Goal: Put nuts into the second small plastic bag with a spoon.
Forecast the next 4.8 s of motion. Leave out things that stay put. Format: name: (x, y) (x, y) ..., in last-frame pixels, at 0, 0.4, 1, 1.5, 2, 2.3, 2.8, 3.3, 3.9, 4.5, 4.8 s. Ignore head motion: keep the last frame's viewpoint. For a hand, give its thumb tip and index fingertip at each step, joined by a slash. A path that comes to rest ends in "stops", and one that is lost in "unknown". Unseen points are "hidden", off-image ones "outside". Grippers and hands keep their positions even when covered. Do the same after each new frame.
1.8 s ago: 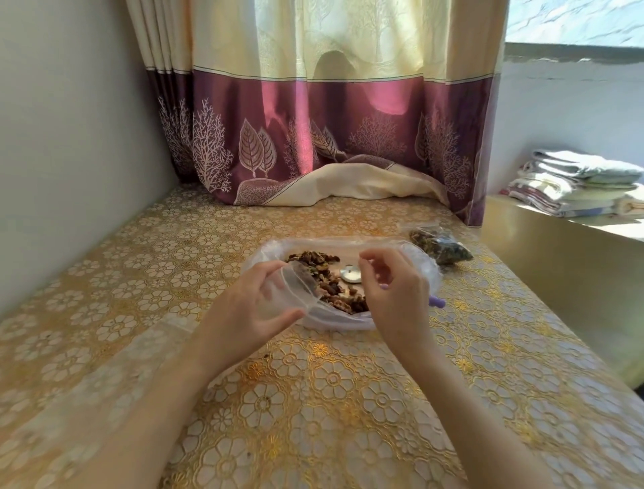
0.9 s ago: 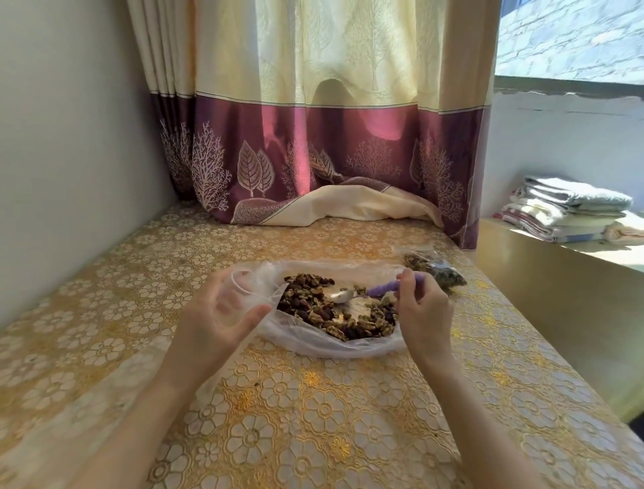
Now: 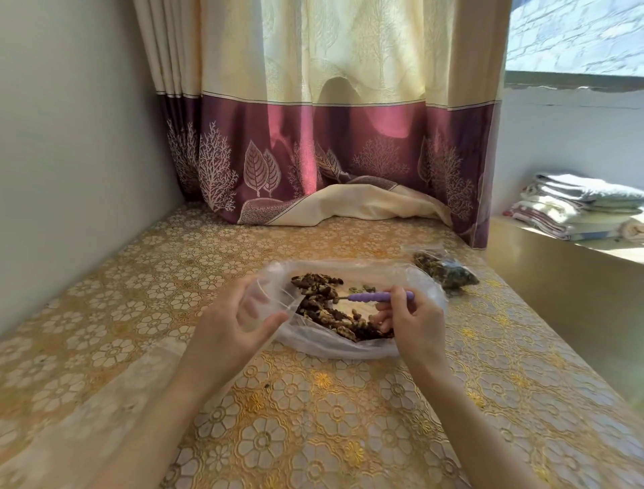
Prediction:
metal spoon with purple handle: (358, 297) (361, 279) (309, 288) (376, 274) (357, 291) (353, 291) (361, 264) (320, 280) (373, 277) (352, 301) (363, 295)
small clear zip bag: (264, 310) (255, 310) (245, 314) (242, 314) (246, 312) (248, 312) (252, 314) (247, 315) (239, 327) (224, 322) (252, 311)
left hand: (292, 317)/(274, 279) (287, 311)/(266, 277) (285, 305)/(254, 267) (276, 295)/(239, 258) (283, 296)/(251, 257) (284, 298)/(250, 255) (284, 302)/(254, 261) (282, 299)/(257, 264) (257, 283)/(254, 277) (246, 279)/(243, 265) (286, 319)/(259, 266)
right hand: (396, 283)/(375, 300) (410, 268)/(392, 278) (358, 290)/(340, 280) (411, 266)/(396, 273) (372, 287)/(353, 288) (382, 281)/(364, 285) (406, 258)/(382, 264) (374, 278)/(353, 271) (401, 274)/(391, 270) (383, 286)/(359, 294) (403, 285)/(380, 296)

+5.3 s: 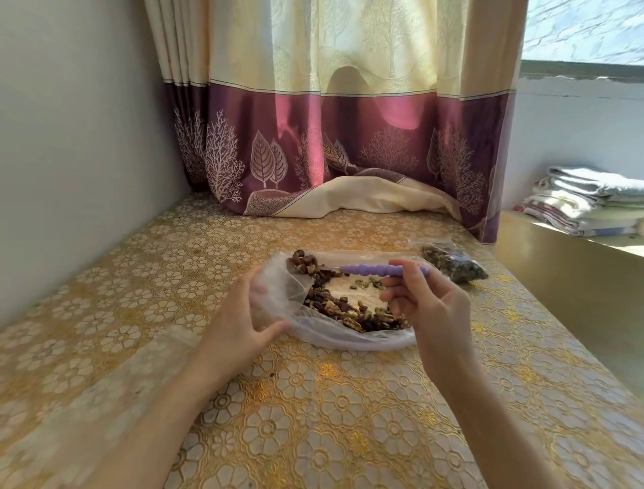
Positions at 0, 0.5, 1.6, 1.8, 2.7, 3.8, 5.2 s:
metal spoon with purple handle: (356, 269) (359, 267) (380, 277) (372, 279) (406, 283) (384, 273) (389, 290)
small clear zip bag: (267, 310) (273, 308) (277, 320) (277, 320) (285, 313) (280, 304) (240, 289)
left hand: (300, 326)/(267, 258) (302, 322)/(279, 262) (252, 293)/(252, 296) (282, 250)/(282, 250) (312, 344)/(284, 268) (295, 323)/(283, 303) (246, 264)/(235, 273)
right hand: (403, 264)/(386, 265) (408, 268)/(393, 262) (423, 271)/(408, 269) (417, 272)/(402, 270) (436, 265)/(424, 272) (437, 257)/(416, 264) (424, 265)/(407, 281)

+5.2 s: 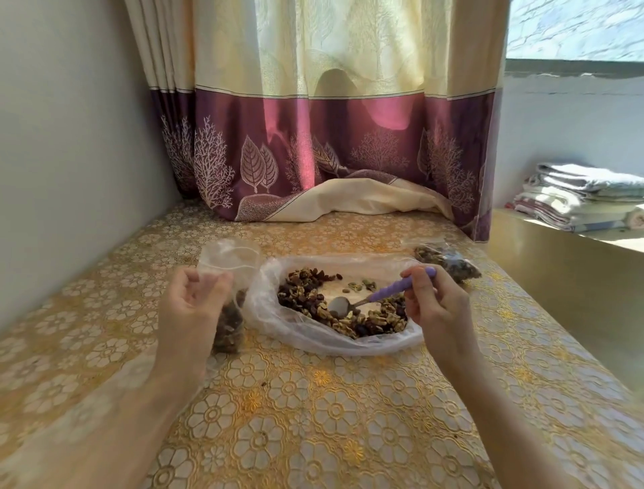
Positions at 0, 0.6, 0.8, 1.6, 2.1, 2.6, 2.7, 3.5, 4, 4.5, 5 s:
metal spoon with purple handle: (380, 293) (365, 306) (366, 303) (381, 278) (350, 272) (323, 269) (319, 270) (279, 260) (389, 276) (384, 286) (357, 301)
small clear zip bag: (229, 297) (242, 309) (234, 297) (245, 305) (271, 311) (258, 309) (262, 308) (238, 301) (249, 310) stops
left hand: (233, 272)/(222, 282) (258, 357)/(250, 284) (264, 340)/(263, 310) (260, 307)/(242, 279) (292, 312)/(259, 280) (296, 294)/(260, 258) (302, 298)/(271, 256) (280, 319)/(250, 248) (285, 333)/(267, 270) (285, 336)/(262, 269) (286, 339)/(259, 269)
right hand: (415, 266)/(398, 283) (408, 284)/(387, 301) (413, 282)/(391, 297) (436, 263)/(412, 274) (416, 252)/(387, 259) (383, 255)/(357, 255) (365, 239)/(347, 252) (319, 219)/(304, 233) (438, 250)/(419, 263) (419, 263)/(404, 274) (398, 280)/(380, 295)

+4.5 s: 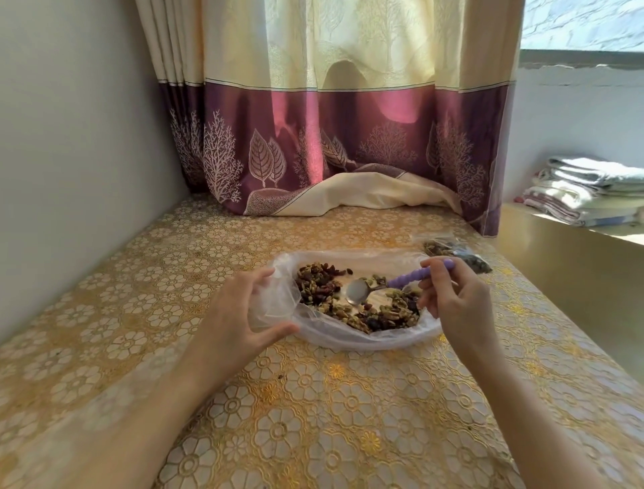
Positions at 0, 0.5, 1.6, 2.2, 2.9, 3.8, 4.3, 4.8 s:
metal spoon with purple handle: (399, 281) (370, 296) (317, 294) (399, 277) (356, 292) (348, 282) (334, 281) (394, 285)
left hand: (302, 330)/(277, 264) (303, 333)/(274, 264) (308, 323)/(274, 266) (301, 317)/(266, 261) stops
right hand: (433, 259)/(419, 270) (412, 276)/(394, 291) (362, 291)/(342, 281) (434, 259)/(418, 268) (388, 280)/(369, 295) (401, 268)/(382, 276) (380, 277)/(363, 273) (426, 264)/(411, 279)

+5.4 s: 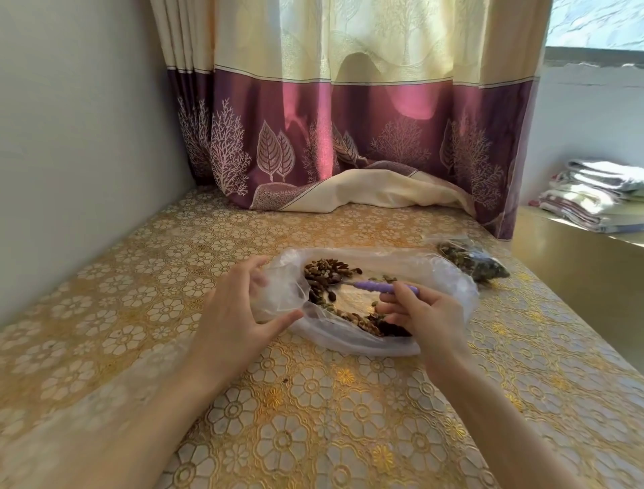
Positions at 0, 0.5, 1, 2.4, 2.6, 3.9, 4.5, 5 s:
metal spoon with purple handle: (368, 285) (379, 269) (332, 283) (367, 285) (376, 282) (399, 265) (384, 292) (381, 292)
small clear zip bag: (270, 299) (265, 296) (255, 296) (261, 293) (259, 293) (250, 291) stops
left hand: (307, 314)/(271, 253) (302, 310)/(266, 252) (298, 302)/(264, 259) (298, 304)/(260, 257) (299, 303)/(261, 258) (290, 294)/(252, 258) stops
right hand: (394, 279)/(374, 281) (426, 271)/(409, 276) (386, 294)/(365, 276) (397, 283)/(375, 287) (409, 283)/(391, 287) (431, 267)/(418, 257) (422, 280)/(406, 286) (427, 280)/(409, 289)

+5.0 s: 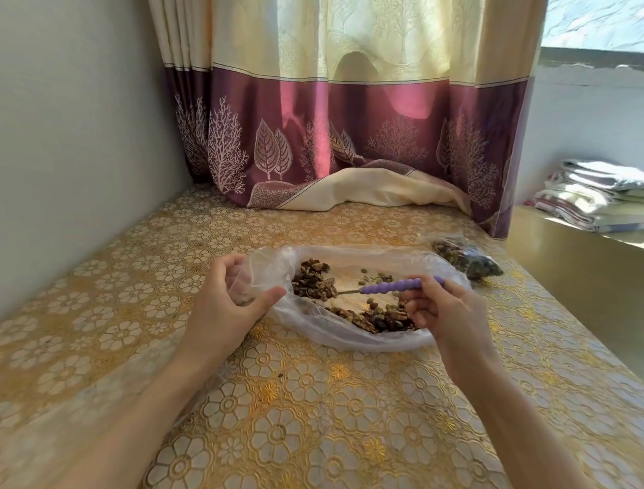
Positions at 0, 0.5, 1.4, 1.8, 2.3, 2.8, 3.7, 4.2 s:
metal spoon with purple handle: (375, 288) (375, 263) (374, 269) (415, 279) (397, 298) (404, 291) (297, 248) (353, 222)
small clear zip bag: (248, 287) (255, 290) (261, 295) (261, 293) (263, 295) (265, 296) (259, 291) (240, 292)
left hand: (285, 292)/(251, 253) (293, 297)/(260, 258) (299, 306)/(267, 262) (297, 304)/(267, 260) (298, 306)/(270, 261) (299, 308)/(270, 261) (297, 304)/(265, 257) (262, 272)/(256, 268)
right hand: (421, 277)/(403, 286) (429, 253)/(410, 257) (425, 264)/(413, 263) (451, 264)/(442, 271) (430, 273)/(419, 286) (442, 269)/(430, 282) (317, 203)/(314, 224) (400, 188)/(388, 206)

